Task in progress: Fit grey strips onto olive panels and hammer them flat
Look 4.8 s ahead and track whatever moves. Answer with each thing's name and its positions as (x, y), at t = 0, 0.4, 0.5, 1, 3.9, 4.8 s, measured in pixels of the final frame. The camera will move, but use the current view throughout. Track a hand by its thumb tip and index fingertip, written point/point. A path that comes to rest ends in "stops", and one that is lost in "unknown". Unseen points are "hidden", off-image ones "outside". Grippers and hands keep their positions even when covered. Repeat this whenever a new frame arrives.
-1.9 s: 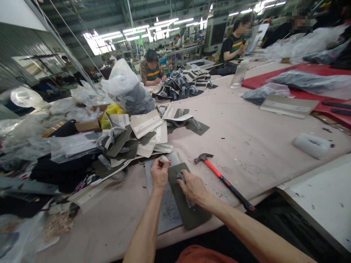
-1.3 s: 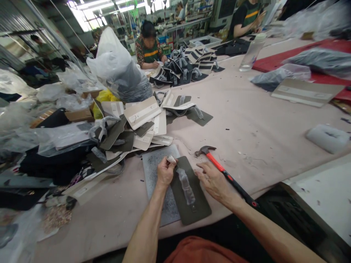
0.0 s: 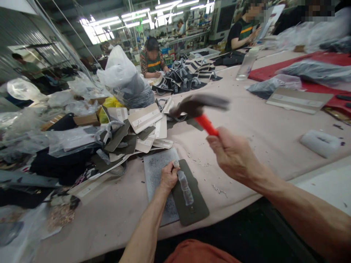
red and black claw hammer: (211, 130) (215, 131) (214, 141) (214, 169) (227, 179) (227, 179)
small metal punch tool: (176, 165) (176, 165) (176, 166) (176, 165) (158, 162) (156, 163)
olive panel with wrapped grey handle: hidden hidden hidden hidden (218, 128) (195, 174)
left hand: (178, 168)/(180, 167) (178, 169)/(180, 167) (178, 169)/(180, 167) (177, 169)/(179, 166) (161, 162)/(160, 164) (160, 163)/(160, 164)
right hand: (207, 147)/(210, 152) (208, 143)/(209, 149) (203, 151)/(206, 157) (209, 170)/(209, 168) (191, 117)/(191, 119) (190, 159)/(189, 151)

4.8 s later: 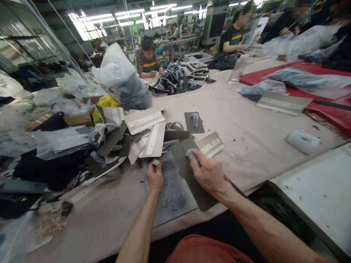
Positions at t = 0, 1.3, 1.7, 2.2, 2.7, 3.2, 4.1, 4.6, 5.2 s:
red and black claw hammer: (228, 181) (223, 175) (242, 197) (214, 172) (213, 173) (227, 185) (227, 185) (227, 185) (223, 193)
small metal punch tool: (155, 163) (176, 164) (176, 164) (177, 166) (177, 167) (177, 166) (166, 164) (172, 162) (174, 161)
olive panel with wrapped grey handle: (196, 172) (187, 194) (187, 194) (187, 194) (187, 194) (187, 194) (187, 194) (187, 190) (189, 190)
left hand: (160, 164)/(159, 165) (178, 167)/(180, 165) (178, 168)/(180, 165) (179, 169)/(181, 167) (179, 169)/(181, 167) (181, 168)/(180, 165) (172, 165)/(170, 164) (175, 162)/(175, 161) (177, 164)/(178, 163)
right hand: (192, 157)/(191, 150) (221, 176)/(221, 175) (233, 184)/(236, 189) (207, 171)/(212, 175) (208, 177)/(212, 179) (200, 185)/(190, 174) (180, 183)/(184, 173) (181, 180)/(183, 171) (211, 184)/(214, 187)

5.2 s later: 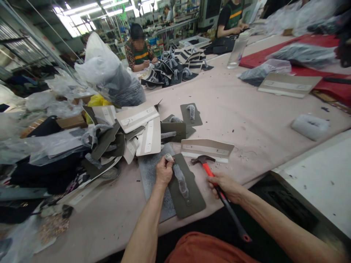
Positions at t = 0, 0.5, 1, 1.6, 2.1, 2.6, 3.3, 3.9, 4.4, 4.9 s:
red and black claw hammer: (218, 190) (193, 164) (201, 162) (219, 176) (219, 176) (219, 176) (219, 176) (219, 176) (219, 176) (217, 171)
small metal punch tool: (169, 158) (172, 161) (172, 159) (172, 159) (155, 167) (156, 166) (153, 167) (155, 163) (165, 160) (167, 160)
olive panel with wrapped grey handle: (207, 150) (207, 150) (207, 150) (207, 150) (207, 150) (207, 150) (184, 182) (186, 187) stops
left hand: (172, 161)/(173, 159) (173, 163)/(175, 161) (173, 163)/(175, 161) (176, 162)/(174, 157) (161, 165)/(160, 166) (157, 168)/(160, 167) (158, 166)/(157, 166) (159, 164)/(158, 163) (169, 161)/(170, 159) (170, 161)/(171, 159)
right hand: (208, 179)/(211, 182) (190, 159)/(194, 162) (198, 165)/(203, 169) (198, 174)/(191, 164) (182, 165)/(174, 163) (170, 153)/(165, 147) (189, 166)/(183, 166) (190, 177)/(182, 177) (191, 175)/(180, 171) (216, 173)/(215, 171)

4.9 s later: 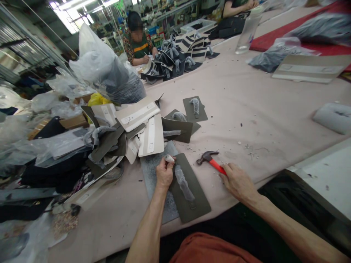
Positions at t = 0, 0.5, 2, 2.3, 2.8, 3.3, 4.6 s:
red and black claw hammer: (224, 172) (234, 198) (226, 182) (226, 182) (226, 182) (218, 166) (198, 170)
small metal punch tool: (169, 159) (172, 161) (167, 158) (147, 155) (165, 156) (171, 158) (177, 161)
left hand: (172, 161)/(173, 158) (174, 163)/(176, 161) (171, 160)/(170, 159) (155, 155)/(152, 153) (170, 158)/(169, 157) (174, 160)/(175, 157) (178, 162)/(179, 160)
right hand: (222, 172)/(221, 170) (215, 171)/(218, 180) (182, 188)/(179, 186) (193, 171)/(190, 167) (179, 176)/(181, 168) (210, 164)/(213, 158) (197, 160)/(204, 165)

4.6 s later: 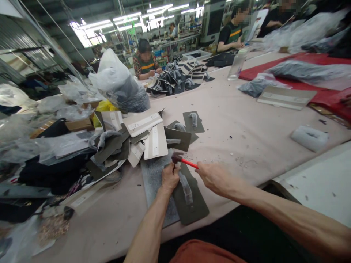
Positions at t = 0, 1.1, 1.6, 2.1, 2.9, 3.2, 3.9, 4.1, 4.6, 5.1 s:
red and black claw hammer: (197, 167) (218, 176) (218, 176) (218, 176) (218, 176) (218, 176) (213, 167) (219, 176) (206, 150) (191, 162)
small metal punch tool: (177, 166) (149, 171) (151, 176) (151, 175) (162, 163) (166, 160) (169, 161) (171, 161) (172, 161) (172, 163)
olive panel with wrapped grey handle: (189, 192) (185, 179) hidden hidden hidden hidden hidden hidden hidden hidden
olive panel with wrapped grey handle: (156, 142) (156, 142) (156, 142) (152, 138) (184, 188) stops
left hand: (177, 167)/(178, 165) (156, 171)/(155, 171) (156, 176)/(156, 176) (156, 175)/(156, 175) (167, 165)/(165, 162) (170, 161)/(171, 160) (172, 163)/(172, 160) (173, 164)/(174, 161) (173, 165)/(175, 161) (173, 165)/(175, 164)
right hand: (197, 161)/(202, 166) (189, 162)/(183, 161) (146, 154)/(147, 148) (150, 128)/(151, 129) (191, 190)/(185, 188) (192, 191)/(184, 187) (211, 177)/(207, 170) (217, 178)/(217, 177) (201, 157)/(203, 164) (194, 159)/(198, 163)

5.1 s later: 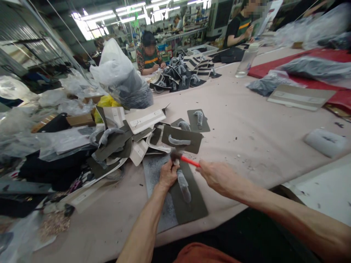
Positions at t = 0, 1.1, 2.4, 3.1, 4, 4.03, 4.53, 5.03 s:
red and black claw hammer: (199, 165) (226, 179) (221, 177) (207, 176) (215, 171) (223, 185) stops
small metal punch tool: (175, 164) (155, 157) (175, 166) (179, 170) (178, 168) (178, 168) (157, 168) (156, 171)
olive panel with wrapped grey handle: (187, 191) (187, 187) (191, 199) (191, 199) (191, 199) (191, 199) (188, 199) hidden
left hand: (177, 166)/(179, 164) (163, 159)/(159, 157) (179, 169)/(179, 167) (179, 172)/(182, 170) (180, 173)/(182, 169) (180, 173)/(182, 169) (163, 169)/(161, 168) (159, 174)/(163, 175)
right hand: (201, 162)/(205, 166) (187, 176)/(187, 171) (219, 177)/(221, 177) (208, 174)/(213, 179) (209, 177)/(207, 170) (207, 180)/(202, 168) (191, 181)/(184, 181) (145, 170)/(140, 161)

